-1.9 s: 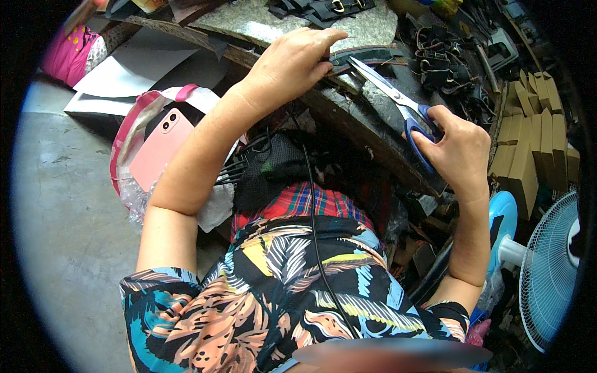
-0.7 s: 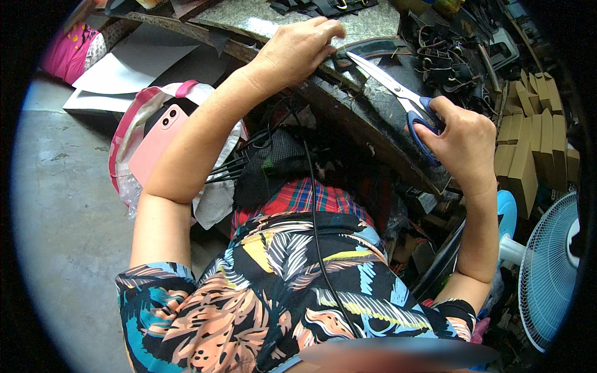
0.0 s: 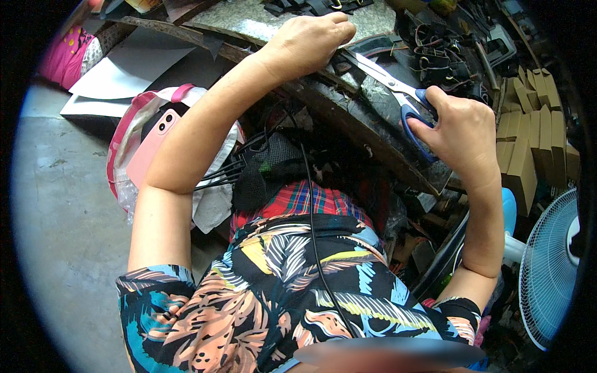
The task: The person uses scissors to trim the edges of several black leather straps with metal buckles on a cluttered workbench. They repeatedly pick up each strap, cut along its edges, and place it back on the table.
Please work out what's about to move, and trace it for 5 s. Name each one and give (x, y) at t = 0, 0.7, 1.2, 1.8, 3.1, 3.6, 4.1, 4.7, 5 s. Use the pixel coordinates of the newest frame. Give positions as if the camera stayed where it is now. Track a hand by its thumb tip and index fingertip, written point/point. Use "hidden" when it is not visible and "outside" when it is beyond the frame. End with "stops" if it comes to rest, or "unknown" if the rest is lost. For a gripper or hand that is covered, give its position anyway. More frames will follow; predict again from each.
blue-handled scissors: (394, 85) (393, 83) (401, 95) (425, 85) (406, 86) (406, 73) (401, 75) (453, 83) (462, 78)
black leather strap with buckles: (356, 48) (356, 48) (360, 49) (354, 44) (355, 45) (349, 40) (357, 39) outside outside
left hand: (334, 39)/(344, 34) (339, 41)/(344, 32) (344, 51)/(341, 31) (344, 48)/(356, 32) (358, 29)/(353, 24) (352, 25)/(346, 25) (356, 25)/(355, 22) (346, 4)/outside (349, 11)/outside
right hand: (416, 118)/(432, 102) (419, 119)/(433, 101) (416, 115)/(428, 110) (433, 115)/(447, 106) (416, 117)/(432, 109) (416, 102)/(435, 95) (413, 104)/(431, 98) (441, 105)/(440, 98) (448, 99)/(445, 93)

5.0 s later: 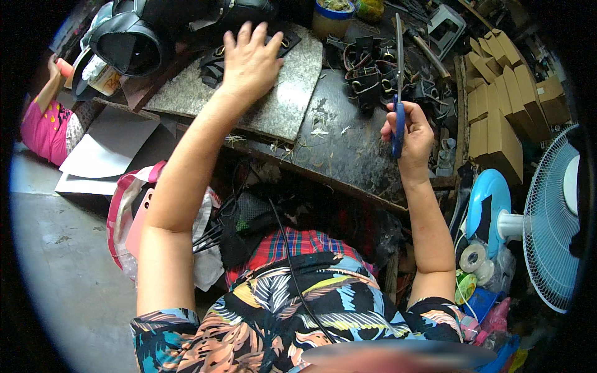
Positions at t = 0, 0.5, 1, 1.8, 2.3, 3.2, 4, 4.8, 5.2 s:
blue-handled scissors: (399, 86) (374, 90) (369, 104) (358, 96) (357, 100) (394, 83) (375, 121) (362, 142) (365, 142)
black leather strap with buckles: (276, 50) (249, 69) stops
black leather strap with buckles: hidden (341, 62) (325, 67) (324, 67) (328, 81) (359, 133) (286, 109) (285, 114) (289, 114)
left hand: (282, 57)/(286, 30) (333, 47)/(327, 40) (310, 58)/(308, 49) (310, 55)/(309, 45) (318, 59)/(317, 49) (359, 171)/(361, 164) (280, 105)/(267, 94) (302, 104)/(309, 99) (300, 98)/(310, 91)
right hand: (390, 113)/(388, 107) (370, 115)/(374, 111) (384, 107)/(373, 132) (370, 101)/(373, 126) (389, 99)/(352, 140) (378, 123)/(368, 109) (376, 145)/(385, 130) (377, 170)/(390, 153) (379, 169)/(392, 152)

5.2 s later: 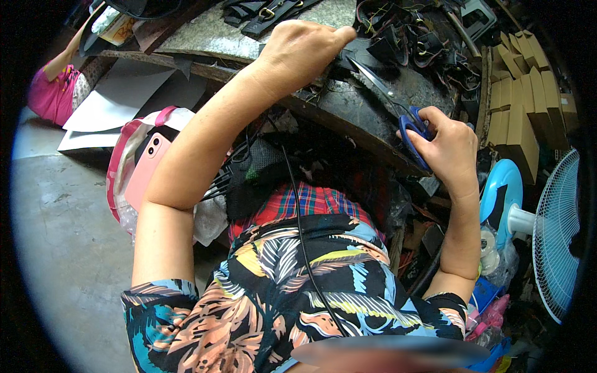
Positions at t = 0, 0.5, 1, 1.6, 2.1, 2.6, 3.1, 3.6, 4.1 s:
blue-handled scissors: (394, 101) (389, 95) (367, 86) (338, 73) (344, 62) (384, 59) (391, 68) (376, 80) (368, 76)
black leather strap with buckles: (315, 60) (312, 59) (304, 52) (307, 53) (310, 53) (309, 54) (319, 41) (313, 41) (314, 39)
left hand: (329, 45)/(341, 39) (328, 43)/(336, 39) (266, 50)/(280, 33) (271, 46)/(273, 39) (267, 44)/(278, 35) (277, 41)/(277, 31) (291, 50)/(297, 43) (295, 60)/(303, 43) (286, 48)/(293, 40)
right hand: (406, 131)/(421, 116) (402, 126)/(415, 110) (392, 119)/(405, 101) (372, 103)/(381, 82) (373, 90)/(385, 67) (405, 87)/(413, 69) (410, 101)/(419, 84) (402, 111)/(410, 91) (396, 110)/(404, 85)

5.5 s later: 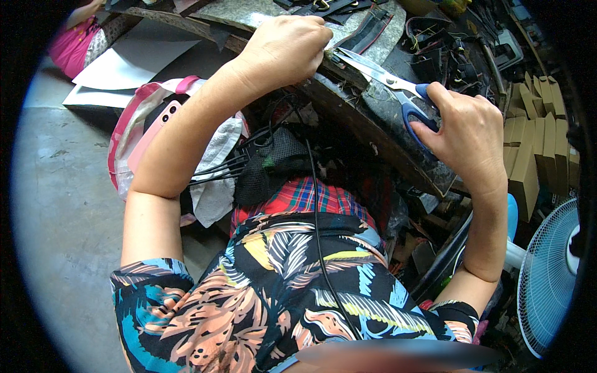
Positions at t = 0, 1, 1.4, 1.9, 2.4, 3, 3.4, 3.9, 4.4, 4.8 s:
blue-handled scissors: (394, 82) (391, 87) (416, 95) (416, 82) (431, 88) (430, 121) (435, 117) (414, 106) stops
black leather strap with buckles: (356, 41) (357, 47) (363, 40) (353, 38) (347, 58) (355, 69) (357, 62) (340, 53) stops
left hand: (318, 45)/(317, 40) (337, 35)/(334, 32) (354, 32)/(353, 22) (339, 63)/(341, 54) (360, 46)/(365, 16) (364, 62)/(375, 38) (346, 55)/(364, 52) (362, 62)/(364, 59) (364, 48)/(361, 41) (362, 46)/(361, 41)
right hand: (421, 120)/(433, 98) (419, 124)/(429, 98) (440, 126)/(452, 110) (431, 113)/(443, 101) (440, 123)/(455, 110) (438, 162)/(453, 141) (439, 156)/(455, 138) (429, 145)/(443, 127) stops

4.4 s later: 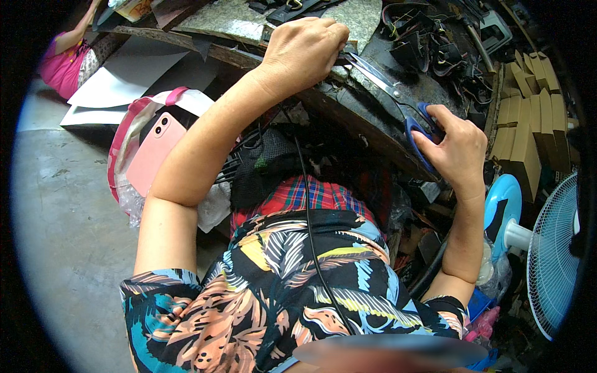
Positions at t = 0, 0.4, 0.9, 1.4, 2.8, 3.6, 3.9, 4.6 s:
blue-handled scissors: (396, 94) (399, 90) (394, 91) (394, 82) (433, 75) (458, 62) (457, 28) (426, 44)
black leather strap with buckles: (317, 48) (319, 45) (325, 51) (315, 48) outside outside outside hidden
black leather strap with buckles: hidden hidden hidden hidden hidden (406, 14) (395, 9) outside
left hand: (341, 42)/(339, 36) (340, 40)/(338, 36) (331, 40)/(350, 38) (333, 37)/(340, 30) (318, 10)/outside (373, 25)/(392, 17) (388, 7)/(385, 0) outside
right hand: (414, 131)/(429, 113) (418, 130)/(431, 109) (414, 127)/(429, 112) (413, 116)/(431, 103) (431, 100)/(430, 93) (446, 79)/(446, 82) (447, 41)/(460, 46) (463, 70)/(410, 81)

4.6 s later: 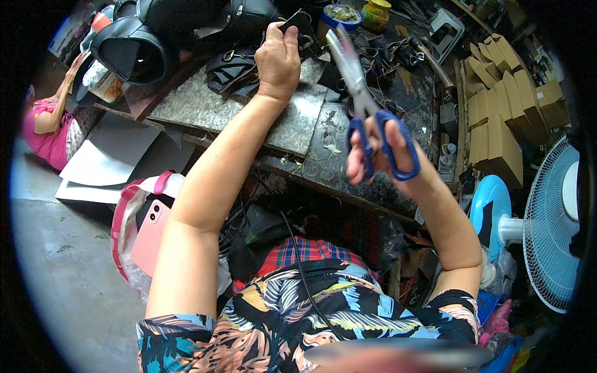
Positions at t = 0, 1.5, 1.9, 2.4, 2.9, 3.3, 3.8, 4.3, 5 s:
blue-handled scissors: (362, 98) (349, 79) (375, 97) (381, 140) (362, 144) (352, 146) (351, 147) (349, 150) (366, 140)
black leather strap with buckles: (301, 30) (293, 28) (282, 30) (299, 107) (292, 122) (290, 133) (293, 129) (293, 128) (288, 122)
left hand: (294, 26)/(288, 27) (284, 27)/(279, 25) (269, 22)/(272, 24) (313, 94)/(305, 85) (291, 112)/(300, 102) (294, 126)/(298, 117) (300, 118)/(296, 108) (296, 113)/(297, 108) (280, 106)/(283, 96)
right hand: (397, 113)/(357, 134) (363, 71)/(348, 102) (387, 112)/(373, 129) (384, 170)/(388, 162) (378, 172)/(389, 155) (373, 173)/(385, 158) (370, 174)/(383, 159) (366, 177)/(382, 164) (377, 167)/(393, 157)

